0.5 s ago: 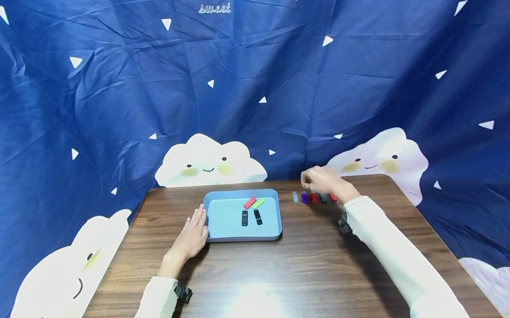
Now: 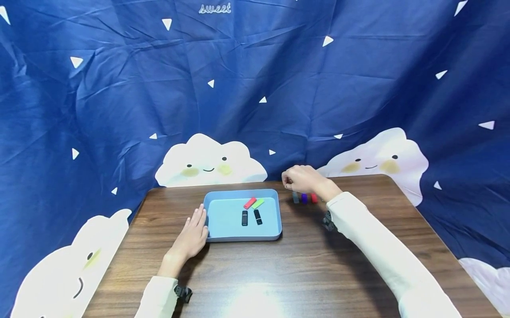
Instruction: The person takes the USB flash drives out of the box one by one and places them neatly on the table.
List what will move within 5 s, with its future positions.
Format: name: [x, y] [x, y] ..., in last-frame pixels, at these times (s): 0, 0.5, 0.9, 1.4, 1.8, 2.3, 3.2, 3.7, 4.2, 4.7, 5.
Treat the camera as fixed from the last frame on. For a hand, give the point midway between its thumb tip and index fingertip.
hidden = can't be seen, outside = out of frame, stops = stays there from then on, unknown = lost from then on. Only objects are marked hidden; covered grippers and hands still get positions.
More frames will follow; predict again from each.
black USB flash drive: [245, 218] [245, 218] [245, 218] [245, 218] [245, 218] [245, 218] [244, 216] [245, 215] [247, 211] [252, 208] [256, 204]
right hand: [292, 186] [279, 188] [271, 192] [264, 194] [259, 201] [252, 210] [248, 219] [249, 217] [250, 213] [256, 210] [260, 207]

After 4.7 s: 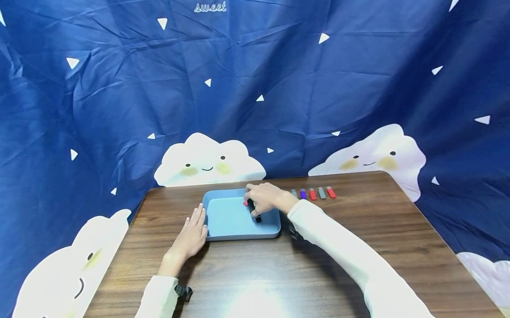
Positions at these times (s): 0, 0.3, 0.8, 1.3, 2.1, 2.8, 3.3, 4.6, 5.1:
black USB flash drive: [251, 206] [255, 202] [262, 199] [270, 197] [283, 198] [294, 200] [298, 204] [301, 214] [300, 218]
right hand: [255, 208] [258, 205] [264, 200] [273, 198] [286, 199] [297, 201] [302, 206] [304, 214] [303, 217]

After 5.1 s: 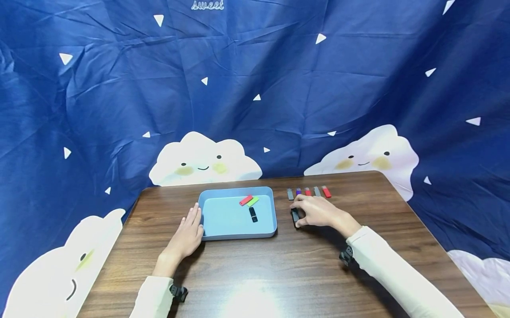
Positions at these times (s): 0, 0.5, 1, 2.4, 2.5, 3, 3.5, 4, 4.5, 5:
right hand: [299, 216] [298, 219] [297, 220] [274, 201] [272, 200] [264, 196] [256, 193] [252, 194] [251, 196] [251, 200]

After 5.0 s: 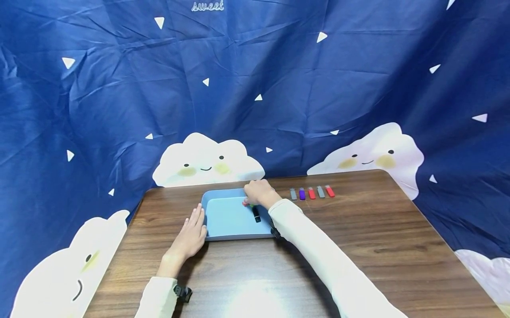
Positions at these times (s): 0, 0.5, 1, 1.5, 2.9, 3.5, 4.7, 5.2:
red USB flash drive: [246, 202] hidden hidden hidden [251, 202] [260, 199] [282, 200] [293, 201]
right hand: [254, 201] [251, 205] [255, 207] [256, 206] [258, 203] [265, 201] [287, 200] [297, 200]

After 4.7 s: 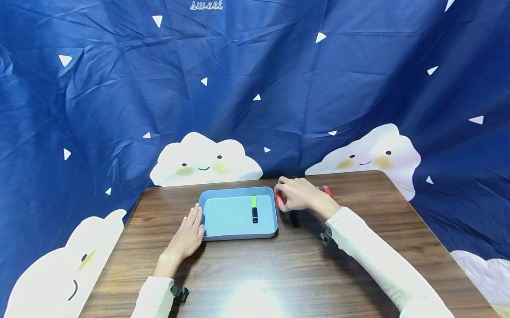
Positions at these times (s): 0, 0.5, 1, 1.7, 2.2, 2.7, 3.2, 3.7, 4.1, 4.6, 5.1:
red USB flash drive: [280, 201] [290, 201] [299, 203] [306, 210] [308, 214] [307, 217] stops
right hand: [285, 200] [295, 200] [304, 203] [311, 208] [312, 215] [311, 217] [310, 218] [310, 218] [305, 210] [299, 201] [281, 194]

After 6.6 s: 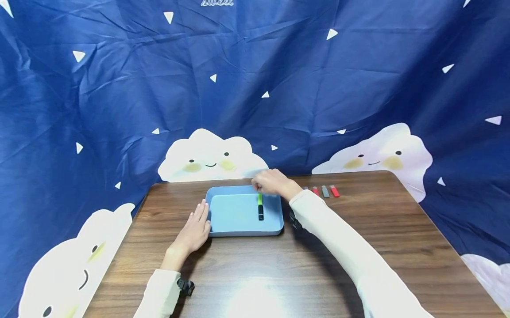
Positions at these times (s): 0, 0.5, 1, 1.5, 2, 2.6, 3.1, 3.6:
right hand: [266, 189] [263, 193] [264, 200] [259, 201] [257, 204] [258, 204] [258, 202] [261, 201]

